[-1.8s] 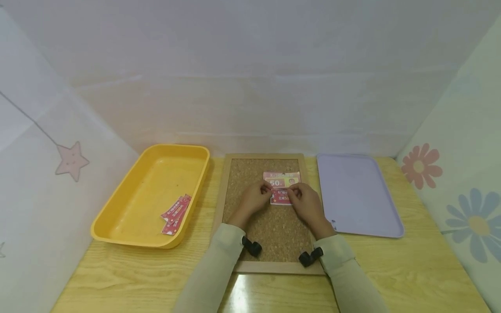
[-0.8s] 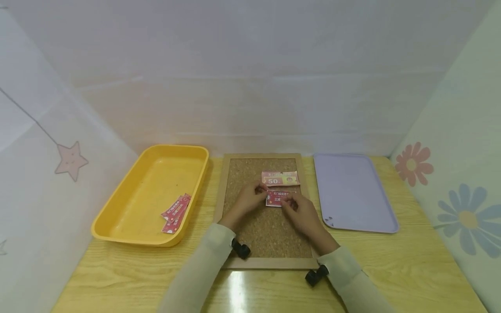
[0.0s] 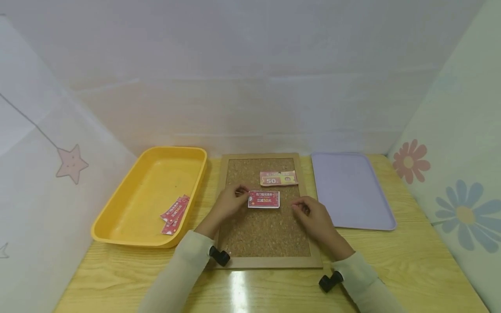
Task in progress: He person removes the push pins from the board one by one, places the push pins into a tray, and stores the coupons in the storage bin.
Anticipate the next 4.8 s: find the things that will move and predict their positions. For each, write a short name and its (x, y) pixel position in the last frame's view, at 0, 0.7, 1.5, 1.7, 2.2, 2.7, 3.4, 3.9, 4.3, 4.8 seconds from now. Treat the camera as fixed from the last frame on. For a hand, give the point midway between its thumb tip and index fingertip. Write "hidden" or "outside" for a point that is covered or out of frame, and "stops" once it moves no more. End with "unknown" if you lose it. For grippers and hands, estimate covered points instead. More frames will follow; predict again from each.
small red coupon: (264, 199) (245, 200) (207, 193) (195, 191) (177, 196) (173, 199) (173, 201) (172, 206) (171, 208) (172, 216)
small metal push pin: (291, 204) (307, 205) (323, 202) (325, 203) (332, 206) (333, 208) (332, 212) (332, 212) (331, 215) (330, 216)
left hand: (243, 192) (224, 194) (183, 190) (171, 191) (152, 196) (148, 200) (149, 201) (149, 201) (150, 200) (149, 195)
right hand: (286, 206) (301, 207) (318, 203) (320, 205) (326, 208) stops

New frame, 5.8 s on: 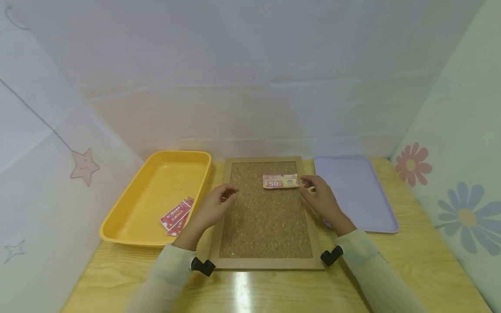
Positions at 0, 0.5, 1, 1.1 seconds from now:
left hand: (230, 192) (248, 188) (252, 178) (253, 177)
right hand: (294, 183) (285, 177) (278, 173) (278, 173)

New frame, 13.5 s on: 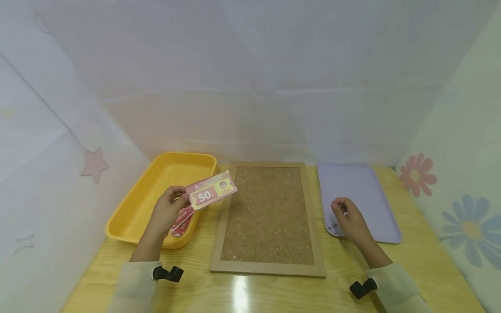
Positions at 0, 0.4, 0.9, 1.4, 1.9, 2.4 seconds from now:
pink and yellow 50 coupon: (211, 190) (184, 197) (176, 201) (175, 202) (176, 205) (179, 217)
small metal push pin: (332, 204) (339, 207) (341, 212) (338, 215) (337, 218) (336, 222)
left hand: (181, 192) (152, 201) (147, 206) (146, 208) (149, 208) (146, 205)
right hand: (326, 204) (334, 207) (336, 212) (334, 215) (331, 218) (329, 216)

